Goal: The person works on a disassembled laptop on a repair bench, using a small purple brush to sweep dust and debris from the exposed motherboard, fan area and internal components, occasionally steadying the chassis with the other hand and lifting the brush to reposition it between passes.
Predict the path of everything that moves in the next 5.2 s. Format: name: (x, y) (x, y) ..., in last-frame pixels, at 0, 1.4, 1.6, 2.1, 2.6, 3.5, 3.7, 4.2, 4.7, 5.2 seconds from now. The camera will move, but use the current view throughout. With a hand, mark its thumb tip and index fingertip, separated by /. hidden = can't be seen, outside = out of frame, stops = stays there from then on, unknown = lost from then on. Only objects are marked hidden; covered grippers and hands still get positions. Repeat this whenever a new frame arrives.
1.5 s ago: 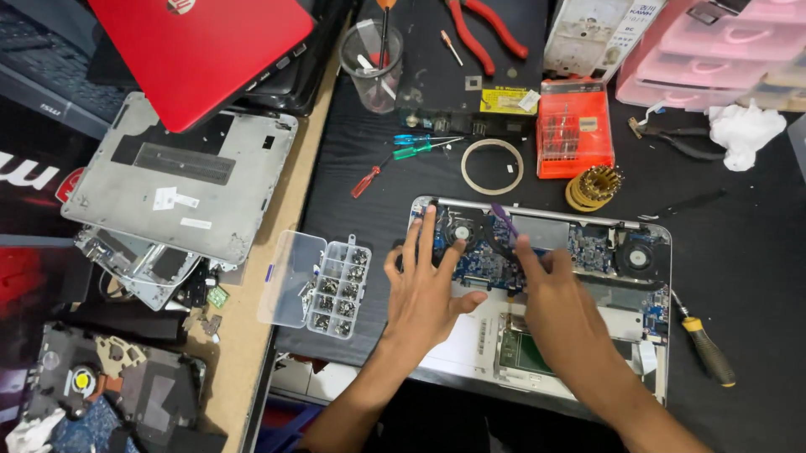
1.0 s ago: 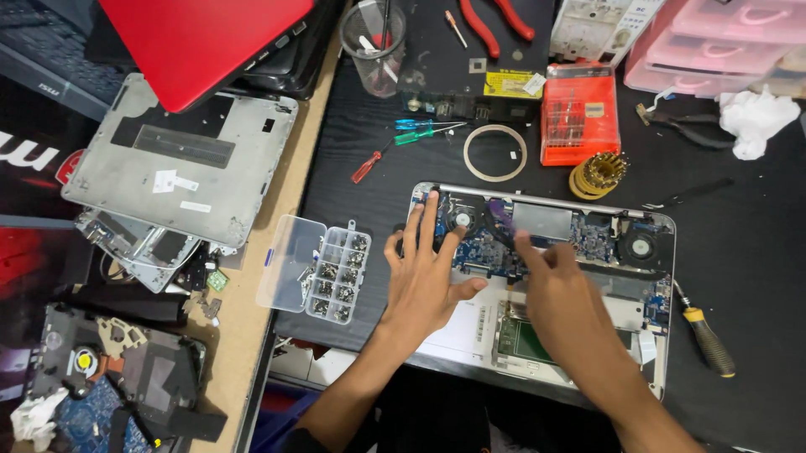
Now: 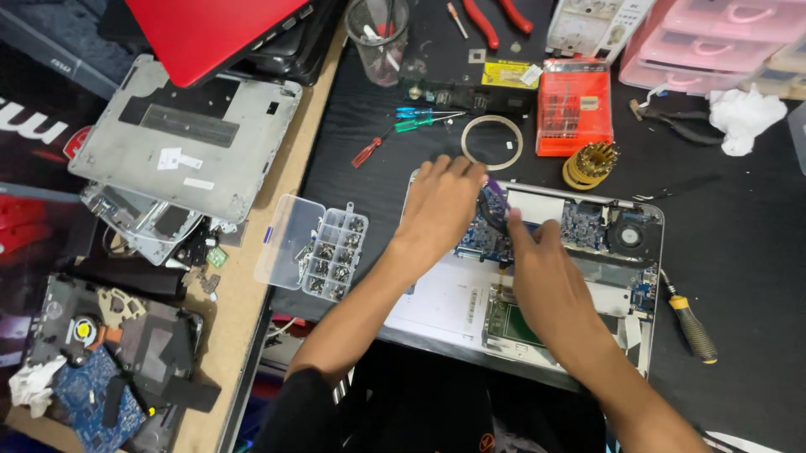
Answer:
purple toothbrush: (505, 205) (615, 230) (588, 221) (572, 262) (591, 249) (599, 238) (600, 260) (687, 225) (685, 215) (682, 267)
left hand: (486, 180)/(480, 174) (507, 215)/(477, 188) (508, 216)/(475, 186) (529, 241)/(545, 208) (532, 246)/(547, 217) (503, 245)/(559, 241) (499, 246)/(559, 240) stops
right hand: (532, 260)/(514, 215) (676, 269)/(630, 234) (644, 276)/(602, 227) (572, 326)/(575, 275) (592, 325)/(592, 260) (599, 312)/(604, 253) (593, 332)/(601, 276) (772, 262)/(707, 228) (755, 245)/(704, 209) (759, 291)/(698, 261)

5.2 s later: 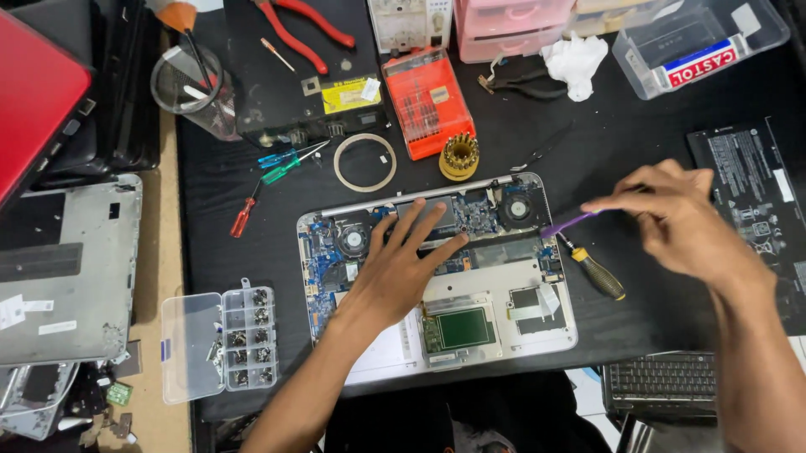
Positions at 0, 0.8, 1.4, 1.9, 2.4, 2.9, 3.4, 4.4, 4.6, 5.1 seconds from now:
purple toothbrush: (579, 218) (578, 261) (579, 264) (616, 259) (592, 263) (568, 259) (539, 250) (474, 251) (468, 255) (481, 235)
left hand: (415, 264)/(462, 238) (417, 261)/(463, 238) (416, 265)/(464, 240) (548, 331)/(550, 286) (560, 342)/(553, 281) (576, 351)/(549, 282) (571, 359)/(547, 283) (432, 297)/(411, 259) (422, 286)/(390, 243) (424, 284)/(399, 249)
right hand: (646, 217)/(588, 210) (657, 247)/(594, 240) (649, 258)/(587, 257) (700, 260)/(633, 253) (675, 269)/(605, 256) (639, 254)/(577, 248) (606, 246)/(550, 243) (514, 268)/(485, 245) (506, 272)/(477, 248) (554, 257)/(493, 224)

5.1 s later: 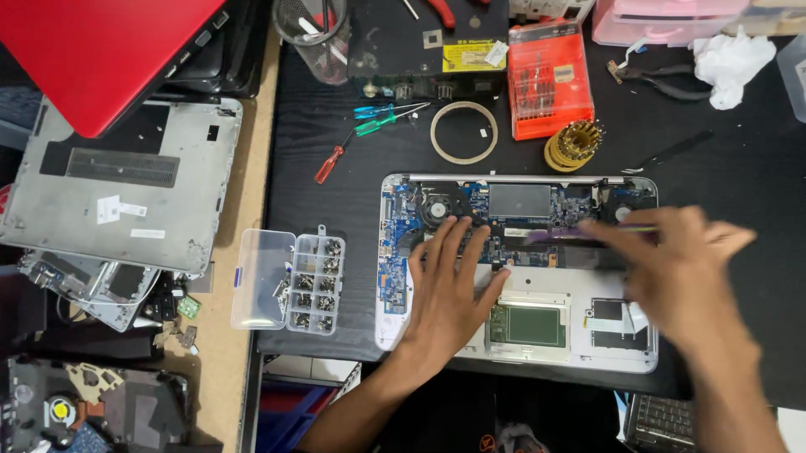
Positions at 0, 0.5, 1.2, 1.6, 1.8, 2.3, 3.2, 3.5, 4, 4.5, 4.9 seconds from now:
purple toothbrush: (570, 234) (591, 222) (502, 236) (467, 214) (521, 204) (489, 155) (479, 180) (470, 181) (460, 180) (464, 174) (464, 172)
crumpled white tissue: (730, 65) (730, 65) (730, 65) (730, 65) (731, 63) (627, 160) (547, 184) (538, 184) (518, 198) (510, 191) (510, 197)
left hand: (505, 271)/(487, 230) (507, 272)/(497, 237) (499, 254)/(487, 208) (485, 216)/(487, 215) (530, 213)/(529, 204) (493, 162)/(491, 153) (483, 187)/(488, 179) (484, 187)/(482, 180) (481, 186)/(474, 179) (484, 185)/(475, 169) (485, 186)/(474, 163)
right hand: (647, 274)/(591, 225) (667, 256)/(608, 218) (555, 258)/(533, 241) (734, 135)/(720, 124) (720, 97)/(743, 53) (640, 189)/(644, 158) (539, 205)/(522, 202) (535, 206)/(519, 203) (521, 223)/(497, 221) (511, 217)/(487, 213) (514, 224)/(490, 219)

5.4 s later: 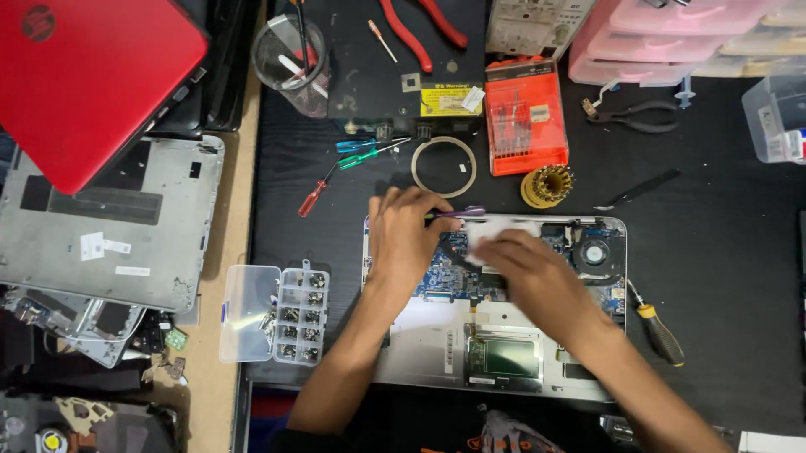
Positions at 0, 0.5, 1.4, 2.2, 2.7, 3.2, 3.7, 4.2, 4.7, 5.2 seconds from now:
purple toothbrush: (445, 215) (445, 215) (444, 217) (450, 247) (560, 267) (558, 252) (549, 249) (579, 255) (577, 255) (588, 267)
crumpled white tissue: (497, 235) (527, 224) (514, 255) (735, 155) stops
left hand: (460, 224)/(449, 213) (458, 225)/(449, 216) (459, 223)/(447, 214) (460, 232)/(475, 234) (502, 254)/(510, 225) (494, 245)/(494, 229) (492, 247)/(495, 228) (492, 247)/(494, 226) (495, 246)/(497, 221) (498, 250)/(496, 214)
right hand: (496, 265)/(473, 254) (533, 256)/(505, 238) (540, 294)/(506, 261) (575, 266)/(569, 239) (577, 318)/(574, 286) (569, 308)/(565, 265) (568, 304)/(557, 264) (594, 312)/(589, 271) (594, 317)/(587, 272) (607, 324)/(604, 277)

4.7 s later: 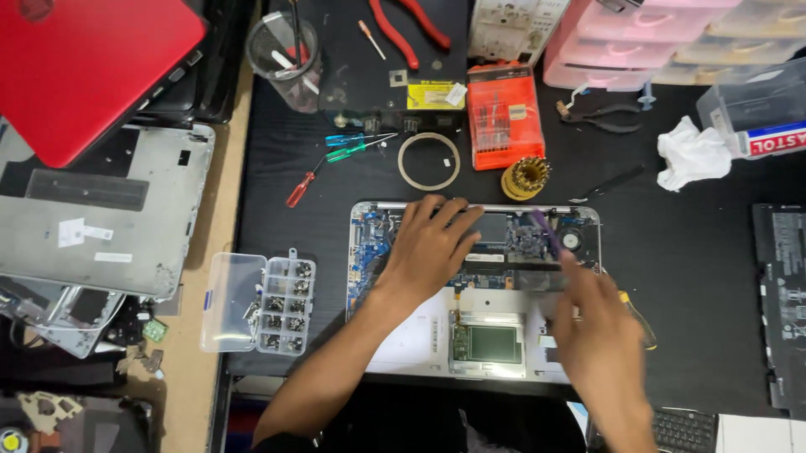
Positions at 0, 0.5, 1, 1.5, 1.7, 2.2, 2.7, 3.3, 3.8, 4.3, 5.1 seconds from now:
purple toothbrush: (554, 240) (565, 250) (560, 266) (547, 254) (567, 233) (601, 221) (611, 226) (601, 229) (609, 225) (582, 244) (503, 253)
left hand: (477, 233)/(480, 209) (481, 237)/(479, 203) (480, 239)/(477, 202) (481, 248)/(479, 210) (480, 248)/(479, 209) (480, 248)/(480, 210) (481, 247)/(481, 211) (480, 247)/(481, 210) (481, 246)/(481, 210) (479, 245)/(481, 208) (444, 222)/(444, 215)
right hand: (571, 299)/(564, 256) (583, 304)/(579, 260) (576, 316)/(570, 276) (559, 314)/(557, 262) (609, 274)/(584, 243) (662, 236)/(616, 214) (653, 235)/(628, 215) (633, 236)/(613, 223) (646, 229)/(624, 219) (612, 244)/(587, 247) (537, 258)/(526, 259)

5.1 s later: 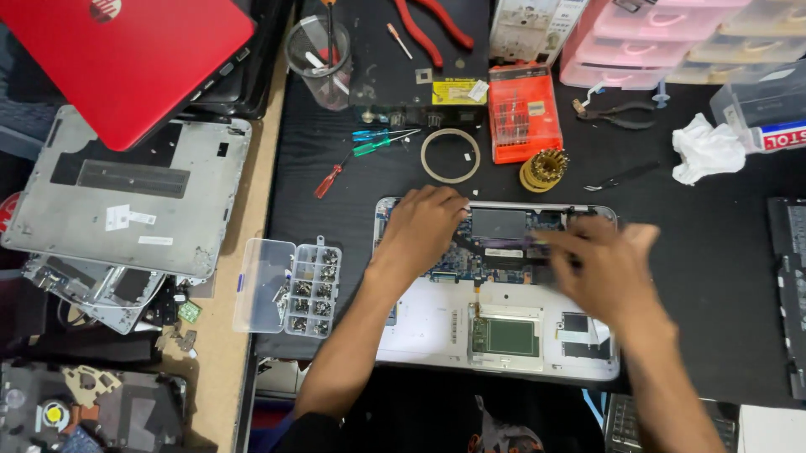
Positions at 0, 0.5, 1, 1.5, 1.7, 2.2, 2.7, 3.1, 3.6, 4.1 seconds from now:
purple toothbrush: (523, 243) (503, 248) (486, 246) (477, 234) (486, 245) (491, 269) (484, 267) (485, 265) (491, 241) (484, 242)
left hand: (465, 214)/(465, 208) (439, 212)/(442, 209) (435, 215)/(442, 204) (439, 216)/(443, 203) (438, 214)/(442, 204) (433, 220)/(441, 207) stops
right hand: (555, 247)/(545, 249) (532, 271)/(517, 264) (500, 284)/(499, 252) (495, 273)/(488, 234) (503, 291)/(501, 253) (522, 308)/(509, 278) (510, 299)/(497, 270) (537, 297)/(498, 263) (519, 260)/(499, 244) (515, 259)/(495, 249)

